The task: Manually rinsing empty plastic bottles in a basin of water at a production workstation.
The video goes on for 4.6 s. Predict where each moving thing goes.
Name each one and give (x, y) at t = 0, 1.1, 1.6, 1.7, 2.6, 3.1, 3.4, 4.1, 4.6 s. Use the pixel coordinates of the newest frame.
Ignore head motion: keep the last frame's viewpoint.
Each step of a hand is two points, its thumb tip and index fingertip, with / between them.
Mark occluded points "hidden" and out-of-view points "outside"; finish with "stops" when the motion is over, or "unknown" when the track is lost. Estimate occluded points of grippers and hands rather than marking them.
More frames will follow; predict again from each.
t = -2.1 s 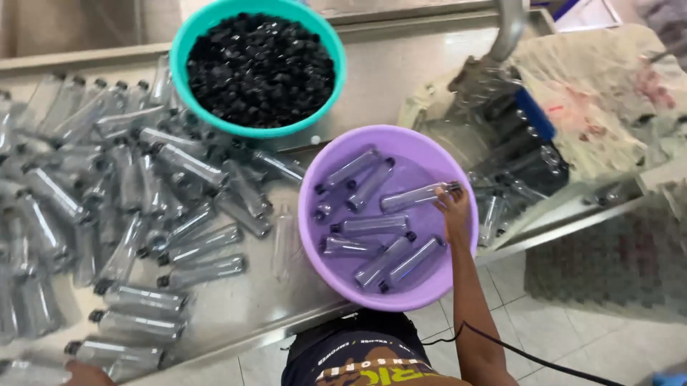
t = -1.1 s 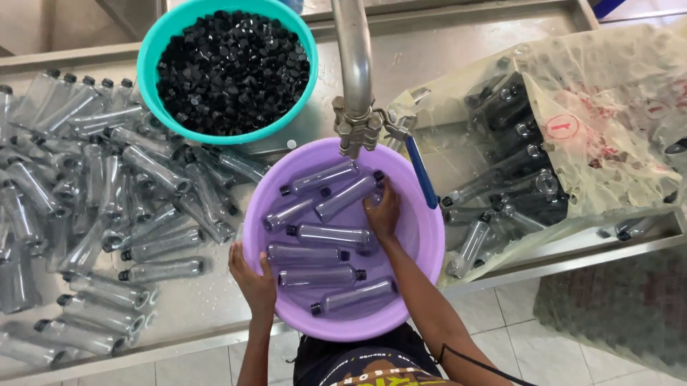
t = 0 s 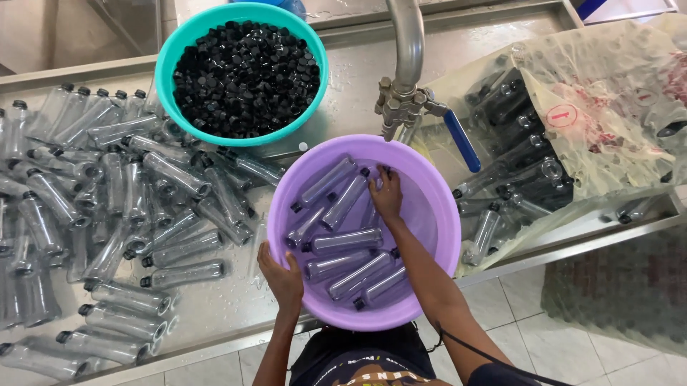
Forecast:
clear plastic bottle with black cap: (375, 206) (377, 199) (375, 199) (374, 200) (397, 199) (418, 242) (407, 241) (410, 239) (412, 226)
right hand: (370, 180)/(379, 165) (368, 182)/(374, 168) (367, 182)/(374, 167) (367, 182)/(374, 167) (391, 173)/(406, 149) (398, 200)/(385, 204) (395, 204)/(387, 207) (396, 199)/(381, 203) (404, 197)/(389, 205)

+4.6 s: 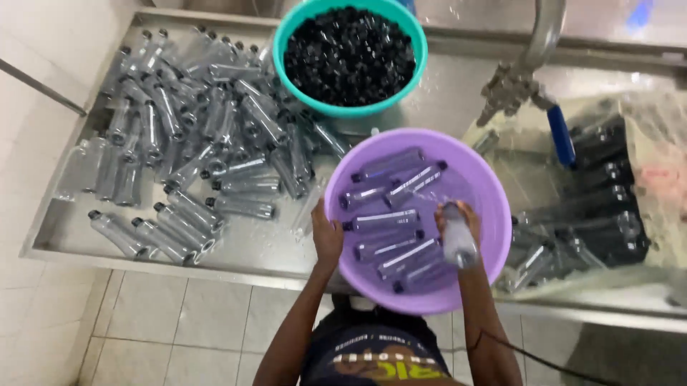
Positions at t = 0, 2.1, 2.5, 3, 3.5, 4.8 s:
clear plastic bottle with black cap: (458, 236) (420, 188) (417, 179) (420, 187) (438, 177) (422, 191)
left hand: (332, 225)/(322, 202) (416, 154)/(420, 163) (438, 174)/(419, 168) (429, 177)/(427, 181) (442, 178)/(434, 171) (418, 157)/(413, 165)
right hand: (461, 206)/(443, 209) (437, 175)/(438, 162) (451, 216)/(446, 215) (439, 153)/(428, 151) (433, 168)/(441, 156) (437, 158)/(427, 158)

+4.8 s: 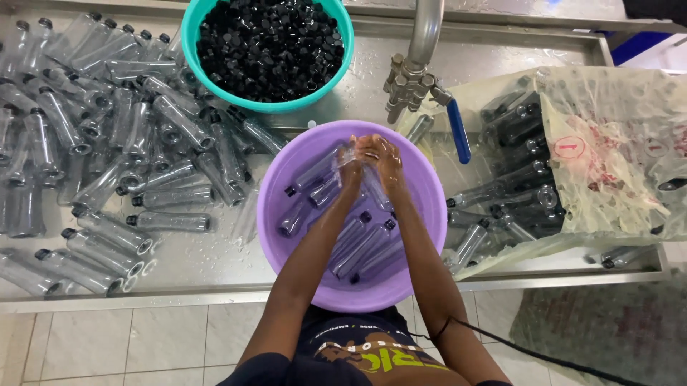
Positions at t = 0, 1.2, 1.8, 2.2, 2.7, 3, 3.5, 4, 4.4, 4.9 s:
clear plastic bottle with black cap: (365, 175) (357, 183) (353, 158) (378, 172) (345, 174) (339, 181) (335, 159) (178, 217) (195, 264) (194, 270)
clear plastic bottle with black cap: hidden hidden hidden hidden hidden hidden (393, 219) (393, 219) (394, 201) (385, 189)
left hand: (357, 141)/(354, 149) (351, 155)/(350, 165) (356, 141)/(358, 148) (397, 174)/(381, 156) (367, 178)/(355, 173) (362, 178)/(352, 177) (357, 164)/(338, 153) (207, 215)/(185, 205) (196, 272)/(200, 247) (248, 228)/(240, 211)
right hand: (375, 140)/(365, 141) (393, 185)/(393, 180) (372, 177)/(377, 162) (390, 176)/(374, 183) (391, 182)/(388, 185) (393, 171)/(383, 165) (409, 165)/(398, 165) (400, 220)/(407, 209) (388, 179)/(408, 181) (372, 183)/(396, 171)

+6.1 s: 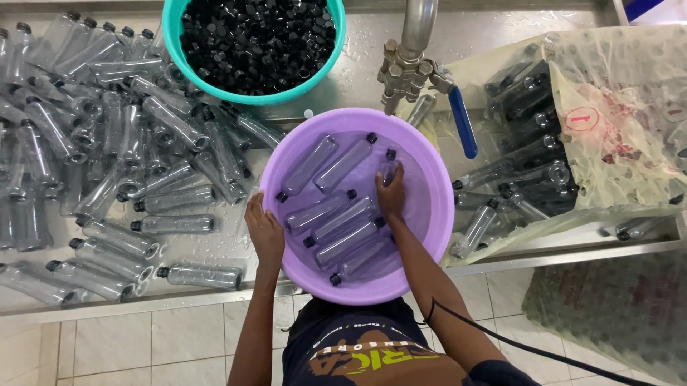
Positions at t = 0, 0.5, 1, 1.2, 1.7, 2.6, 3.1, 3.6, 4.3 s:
clear plastic bottle with black cap: (389, 175) (389, 173) (388, 173) (388, 173) (387, 171) (397, 168) (382, 189) (401, 216) (403, 219)
right hand: (375, 170)/(398, 159) (377, 171)/(400, 161) (376, 170)/(399, 159) (376, 170)/(399, 159) (375, 169)/(398, 158) (386, 163)/(418, 141) (391, 156)/(381, 158) (412, 182)/(396, 172) (409, 185)/(388, 185)

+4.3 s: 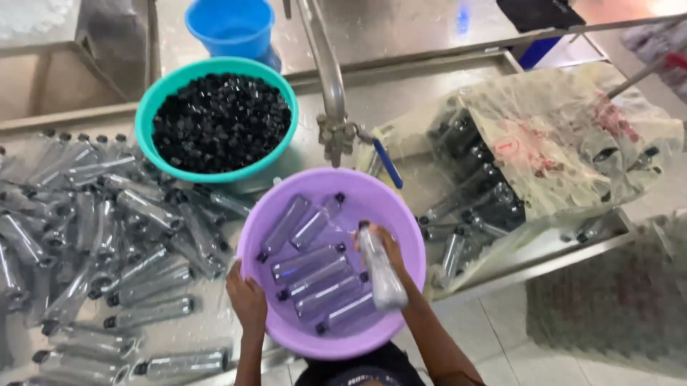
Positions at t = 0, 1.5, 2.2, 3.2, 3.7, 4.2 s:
clear plastic bottle with black cap: (380, 266) (370, 254) (328, 220) (340, 236) (348, 246) (359, 237)
left hand: (247, 284)/(240, 264) (382, 268)/(372, 230) (331, 200)/(331, 208) (323, 196)/(316, 202) (325, 208)/(324, 210) (328, 211)/(337, 211)
right hand: (378, 232)/(359, 236) (371, 247)/(378, 228) (350, 200)/(343, 195) (361, 231)/(356, 234) (349, 201)/(339, 199) (341, 223)/(327, 219)

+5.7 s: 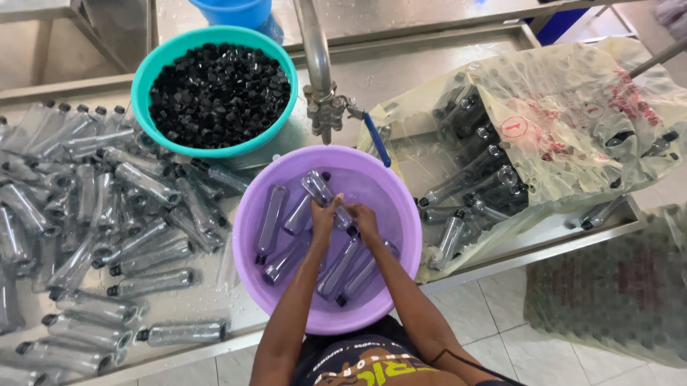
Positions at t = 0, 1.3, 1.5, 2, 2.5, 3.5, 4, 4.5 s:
clear plastic bottle with black cap: (327, 200) (325, 206) (332, 196) (285, 172) (146, 264) (155, 276) stops
clear plastic bottle with black cap: (364, 274) (364, 274) (364, 274) (364, 274) (357, 283) (352, 245) (340, 239) (346, 246)
left hand: (346, 195)/(326, 190) (322, 182)/(328, 192) (328, 175)/(332, 176) (308, 185)/(276, 163) (178, 260)/(161, 242) (260, 259)/(261, 247) (258, 259)/(262, 251) (259, 261)/(264, 254)
right hand: (352, 206)/(349, 207) (351, 183)/(341, 179) (335, 162)/(318, 169) (383, 227)/(377, 228) (365, 242)/(385, 221) (372, 266)/(357, 259) (365, 219)/(400, 178) (362, 211)/(348, 219)

